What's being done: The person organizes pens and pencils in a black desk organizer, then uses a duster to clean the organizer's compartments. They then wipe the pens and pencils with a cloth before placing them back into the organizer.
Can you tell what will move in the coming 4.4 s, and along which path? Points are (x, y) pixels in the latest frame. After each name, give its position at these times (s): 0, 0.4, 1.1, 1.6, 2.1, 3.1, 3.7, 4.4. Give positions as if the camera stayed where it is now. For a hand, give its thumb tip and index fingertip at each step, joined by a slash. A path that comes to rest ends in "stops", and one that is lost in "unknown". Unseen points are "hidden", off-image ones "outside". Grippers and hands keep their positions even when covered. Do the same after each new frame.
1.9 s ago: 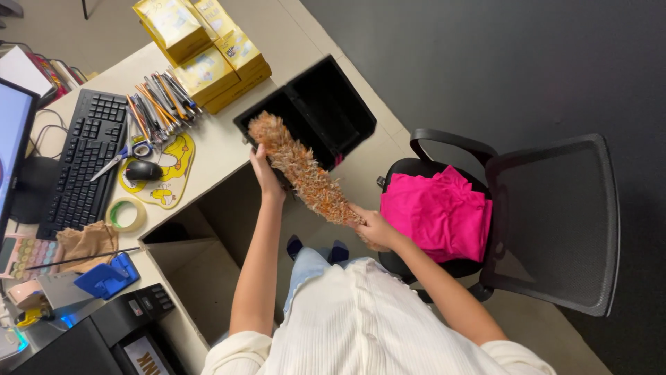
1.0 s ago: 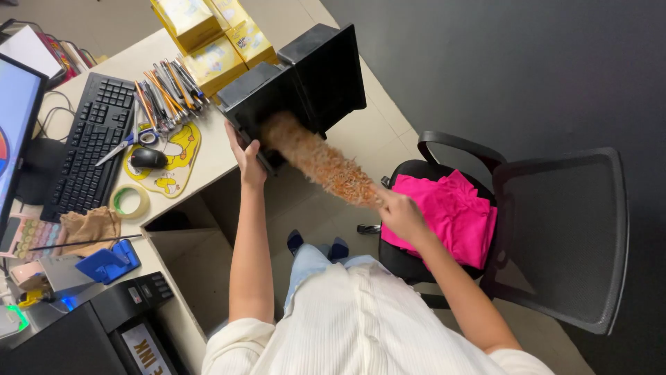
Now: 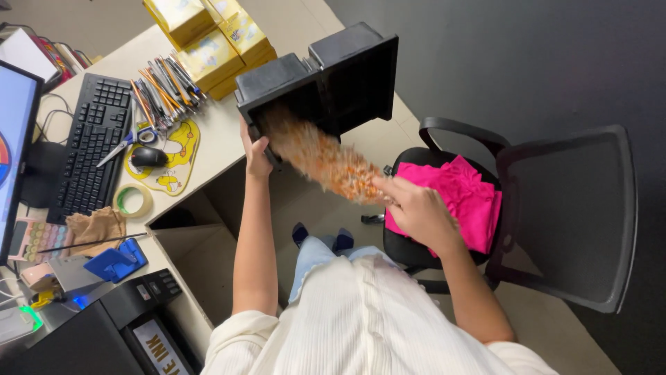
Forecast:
black two-compartment desk organizer: (317, 94) (335, 120) (338, 161) (346, 164) (326, 146) (323, 121) (311, 90) (304, 108)
fluffy orange duster: (331, 164) (351, 157) (374, 140) (379, 131) (389, 141) (384, 121) (364, 152) (389, 124)
left hand: (264, 139)/(253, 100) (273, 137)/(275, 102) (299, 123)/(285, 117) (305, 121)/(297, 114) (317, 120)/(288, 95) (308, 125)/(275, 89) (289, 129)/(245, 96) (264, 131)/(230, 90)
right hand: (386, 201)/(376, 178) (401, 191)/(385, 166) (406, 155)/(392, 142) (419, 139)/(397, 127) (430, 145)/(403, 134) (413, 144)/(402, 130) (404, 188)/(395, 167) (425, 157)/(410, 137)

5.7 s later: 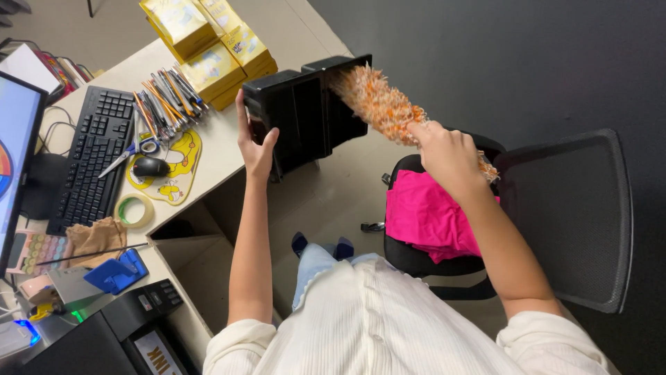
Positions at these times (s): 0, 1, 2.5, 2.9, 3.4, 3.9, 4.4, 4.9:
black two-compartment desk organizer: (307, 112) (315, 104) (368, 201) (277, 205) (190, 242) (193, 201) (232, 157) (244, 148)
fluffy orange duster: (401, 117) (381, 151) (456, 215) stops
left hand: (276, 128)/(237, 90) (298, 134)/(253, 96) (342, 195)/(315, 182) (235, 226)/(232, 223) (151, 279)/(178, 265) (149, 231)/(169, 222) (218, 190)/(202, 177) (221, 179)/(207, 165)
right hand: (422, 144)/(409, 128) (407, 179)/(402, 158) (398, 215)/(408, 197) (293, 221)/(288, 192) (202, 257)/(188, 228) (204, 214)/(207, 199) (240, 174)/(244, 160) (248, 168)/(262, 158)

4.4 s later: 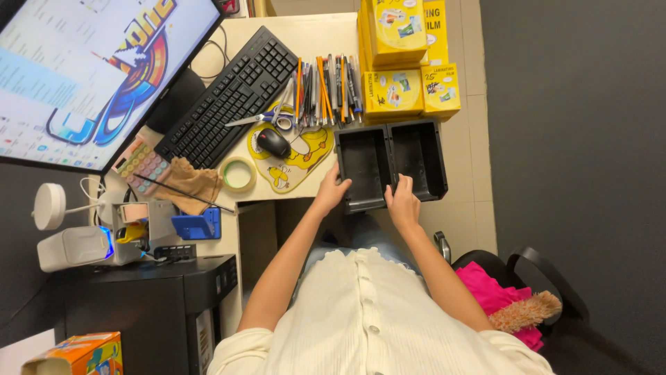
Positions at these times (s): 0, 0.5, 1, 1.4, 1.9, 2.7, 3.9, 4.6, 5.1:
black two-compartment desk organizer: (390, 165) (403, 161) (395, 164) stops
tan cloth: (189, 184) (189, 184) (189, 184) (188, 196) (168, 185) (229, 141) (313, 151) (322, 134) (322, 136)
translucent gray pen: hidden hidden hidden hidden hidden hidden (270, 100) (301, 156) (305, 148)
left hand: (350, 181)/(340, 157) (360, 173)/(353, 149) (312, 169)/(311, 157) (211, 190)/(196, 178) (123, 176)/(123, 174) (172, 110)/(165, 106) (271, 119)/(263, 110) (309, 151)/(311, 148) (309, 151)/(305, 154)
right hand: (388, 185)/(399, 175) (392, 180)/(410, 178) (322, 179)/(322, 167) (253, 200)/(249, 186) (219, 192)/(212, 177) (214, 131)/(207, 102) (324, 137)/(311, 133) (321, 125)/(320, 122) (318, 134)/(316, 127)

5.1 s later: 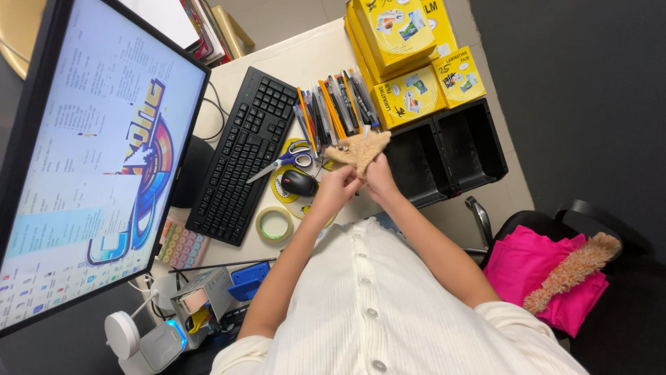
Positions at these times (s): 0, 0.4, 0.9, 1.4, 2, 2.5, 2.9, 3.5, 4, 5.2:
tan cloth: (359, 150) (354, 175) (357, 172) (355, 182) (360, 174) (353, 172) (350, 155) (358, 147) (359, 167) (355, 180)
translucent gray pen: (354, 174) (344, 154) (335, 156) (372, 139) (408, 168) stops
slim dark pen: hidden hidden hidden hidden hidden (315, 141) (342, 174) (358, 170) (364, 175) hidden
left hand: (363, 180)/(359, 182) (348, 152)/(347, 145) (320, 139)/(321, 136) (372, 142)/(375, 135) (372, 137)/(373, 128) (317, 143)/(308, 142) (350, 175)/(348, 170) (365, 177)/(360, 189) (350, 143)/(351, 141) (349, 125)/(348, 117)
right hand: (360, 153)/(355, 146) (353, 153)/(342, 151) (351, 161)/(348, 155) (367, 158)/(351, 155) (373, 154)/(357, 149) (362, 152)/(347, 151) (341, 160)/(335, 149) (364, 133)/(354, 130) (359, 145)/(345, 146) (368, 160)/(351, 158)

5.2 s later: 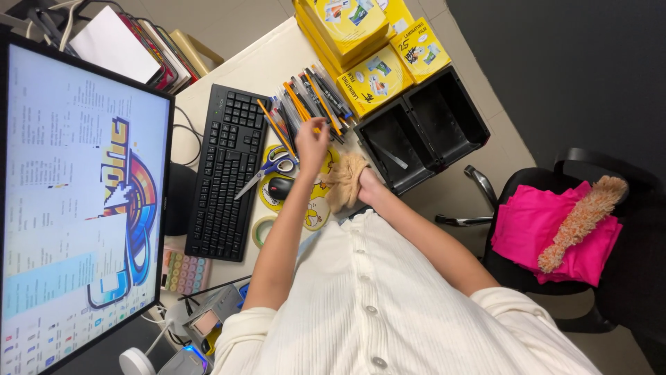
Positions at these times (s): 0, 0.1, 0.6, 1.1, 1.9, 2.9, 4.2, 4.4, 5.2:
tan cloth: (346, 178) (345, 177) (344, 171) (340, 153) (342, 170) (352, 189) (342, 180) (342, 179) (337, 151)
black pen: hidden (295, 128) (313, 160) (342, 175) (331, 153) (347, 136) (392, 143) stops
clear pen with blue cap: hidden hidden hidden hidden hidden hidden (291, 146) (290, 145) (343, 182)
left hand: (325, 127)/(322, 118) (305, 129)/(297, 121) (315, 157)/(311, 155) (345, 188)/(342, 180) (327, 148)/(323, 143) (361, 146)/(356, 133) (291, 139)/(286, 147) (294, 141)/(289, 153) (347, 181)/(343, 182)
right hand: (353, 156)/(337, 158) (352, 156)/(336, 158) (352, 150)/(335, 152) (343, 142)/(338, 140) (338, 152)/(329, 152) (353, 159)/(341, 158) (345, 155)/(329, 163) (345, 155)/(328, 162) (343, 131)/(327, 141)

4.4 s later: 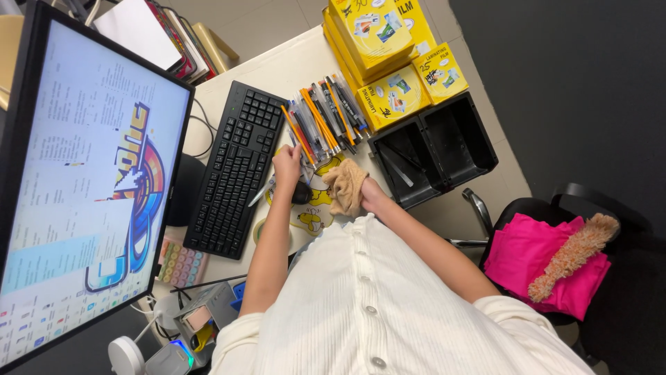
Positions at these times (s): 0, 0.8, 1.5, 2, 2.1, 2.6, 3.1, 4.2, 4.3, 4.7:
tan cloth: (346, 186) (345, 159) (343, 180) (340, 174) (338, 179) (353, 199) (353, 185) (340, 160) (341, 161) (352, 155)
clear pen with blue cap: (297, 148) (348, 190) (331, 145) (394, 158) (388, 160) (393, 157) (398, 154) stops
clear ballpoint pen: hidden hidden hidden hidden hidden hidden (310, 134) (346, 177) (348, 180) (353, 179)
left hand: (301, 144)/(294, 156) (353, 190)/(349, 190) (329, 129)/(331, 129) (399, 176)/(419, 167) (397, 180)/(416, 174) (387, 175)/(395, 169) (318, 141)/(308, 136) (349, 179)/(344, 179) (354, 182)/(349, 184) (357, 187)/(354, 186)
right hand: (351, 163)/(333, 168) (352, 140)/(336, 148) (345, 164)/(334, 162) (381, 161)/(388, 165) (376, 167)/(381, 170) (359, 167)/(349, 171) (361, 162)/(347, 165) (343, 156)/(335, 155) (348, 148)/(335, 153) (355, 143)/(345, 146)

